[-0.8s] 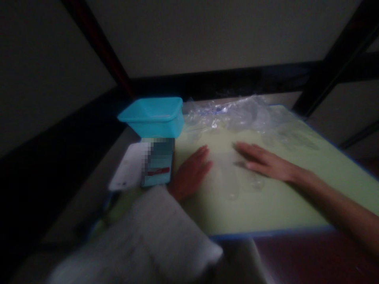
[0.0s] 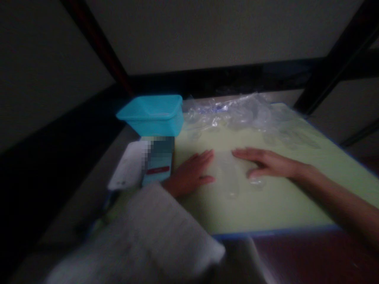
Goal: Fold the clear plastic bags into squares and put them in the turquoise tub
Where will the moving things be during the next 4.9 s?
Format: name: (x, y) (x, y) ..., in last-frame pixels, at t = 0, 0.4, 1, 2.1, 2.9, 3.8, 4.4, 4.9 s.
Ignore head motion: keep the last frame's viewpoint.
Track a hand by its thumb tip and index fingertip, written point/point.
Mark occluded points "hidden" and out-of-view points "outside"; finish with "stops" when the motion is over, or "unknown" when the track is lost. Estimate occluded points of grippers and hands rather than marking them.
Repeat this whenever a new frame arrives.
clear plastic bag: (230, 172) (231, 172) (231, 172) (221, 174) (221, 177) (225, 172) (226, 166) (229, 165)
left hand: (215, 179)/(216, 157) (215, 189)/(214, 157) (206, 163)/(208, 149) (210, 162)/(209, 147) (203, 154)/(202, 146) (203, 154)/(202, 147) (220, 162)/(215, 148) (239, 175)/(229, 150)
right hand: (248, 178)/(233, 155) (253, 190)/(233, 154) (253, 145)/(244, 142) (249, 160)/(242, 163) (242, 192)/(221, 150) (247, 189)/(231, 146) (234, 172)/(229, 142) (230, 178)/(224, 147)

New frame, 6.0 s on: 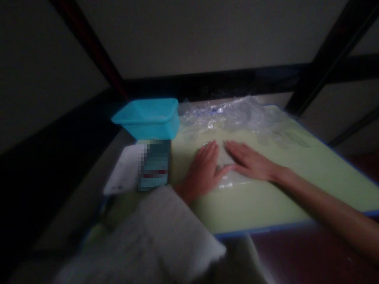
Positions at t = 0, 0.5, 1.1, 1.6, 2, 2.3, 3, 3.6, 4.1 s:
left hand: (229, 167)/(220, 147) (224, 179)/(218, 156) (222, 184)/(220, 160) (218, 178)/(215, 157) (223, 188)/(218, 160) (222, 185)/(218, 159) (214, 176)/(218, 166) stops
right hand: (229, 169)/(223, 146) (228, 176)/(223, 150) (226, 175)/(222, 151) (232, 174)/(226, 146) (237, 180)/(229, 148) (240, 177)/(227, 153) (249, 183)/(260, 188) (250, 181)/(258, 188) (250, 181)/(251, 185)

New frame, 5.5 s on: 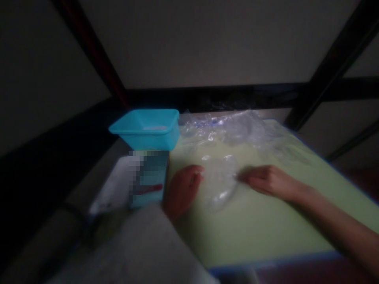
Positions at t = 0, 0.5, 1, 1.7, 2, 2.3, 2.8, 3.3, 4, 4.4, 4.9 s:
clear plastic bag: (219, 179) (218, 168) (217, 167) (218, 166) (217, 167) (217, 167) (218, 167) (218, 166) (218, 170) stops
left hand: (199, 174)/(204, 173) (197, 170)/(201, 172) (192, 172)/(194, 161) (196, 179)/(197, 163) (196, 180)/(197, 176) (196, 181)/(197, 180) (196, 179)/(199, 181) (198, 179)/(196, 172) (195, 172)/(198, 168) (201, 180)/(199, 180) (196, 184)/(197, 188)
right hand: (249, 185)/(240, 184) (238, 166)/(244, 170) (236, 162)/(236, 153) (237, 162)/(236, 153) (237, 162)/(236, 154) (238, 162)/(235, 154) (238, 163)/(236, 154) (239, 162)/(236, 153) (238, 165)/(236, 155) stops

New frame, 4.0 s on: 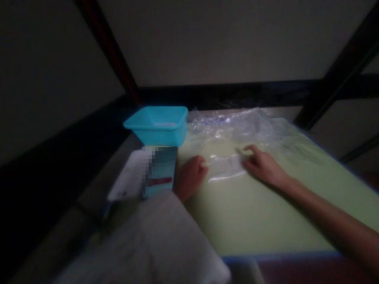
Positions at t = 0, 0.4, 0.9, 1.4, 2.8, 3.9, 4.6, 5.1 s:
left hand: (202, 168)/(205, 164) (207, 176)/(205, 176) (203, 179)/(204, 183) (203, 164)/(204, 167) (201, 159)/(205, 155) (213, 181)/(205, 161) (219, 189)/(215, 168) (212, 177)/(210, 162)
right hand: (245, 162)/(242, 153) (246, 163)/(242, 153) (247, 164)/(242, 153) (246, 163)/(242, 153) (231, 173)/(230, 155) (235, 172)/(231, 157) (241, 163)/(234, 151) (251, 164)/(245, 158)

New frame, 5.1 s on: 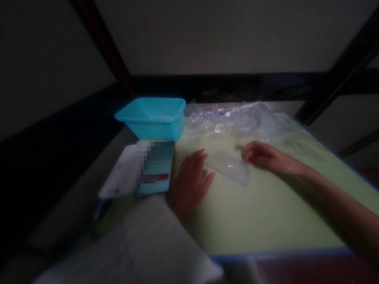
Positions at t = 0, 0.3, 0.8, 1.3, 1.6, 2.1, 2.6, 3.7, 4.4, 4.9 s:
clear plastic bag: (229, 166) (233, 175) (227, 170) stops
left hand: (211, 173)/(209, 158) (225, 191)/(231, 171) (249, 224)/(252, 186) (250, 223)/(252, 186) (247, 220)/(248, 203) (253, 226)/(253, 189) stops
right hand: (251, 160)/(245, 154) (255, 170)/(251, 170) (253, 160)/(249, 164) (251, 162)/(246, 168) (233, 205)/(211, 188) (220, 187)/(201, 171) (213, 174)/(198, 160) (204, 149)/(197, 139) (205, 160)/(204, 131) (204, 157)/(203, 132)

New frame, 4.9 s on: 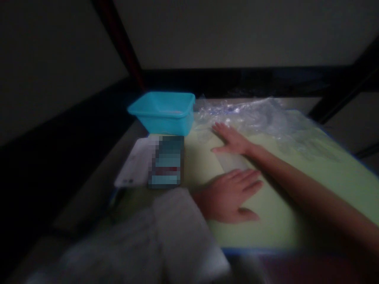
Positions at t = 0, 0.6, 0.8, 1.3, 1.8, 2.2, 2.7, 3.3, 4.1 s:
left hand: (261, 223)/(264, 185) (271, 236)/(268, 188) (269, 235)/(267, 188) (260, 220)/(263, 185) (241, 195)/(239, 167) (247, 212)/(249, 175) (248, 212)/(251, 178) (245, 206)/(247, 175) (237, 185)/(247, 181)
right hand: (213, 153)/(211, 128) (211, 151)/(212, 128) (211, 150)/(213, 129) (232, 139)/(226, 129) (254, 171)/(254, 174) (262, 182)/(263, 188) (262, 179)/(265, 186) (256, 185)/(246, 183) (257, 183)/(246, 181)

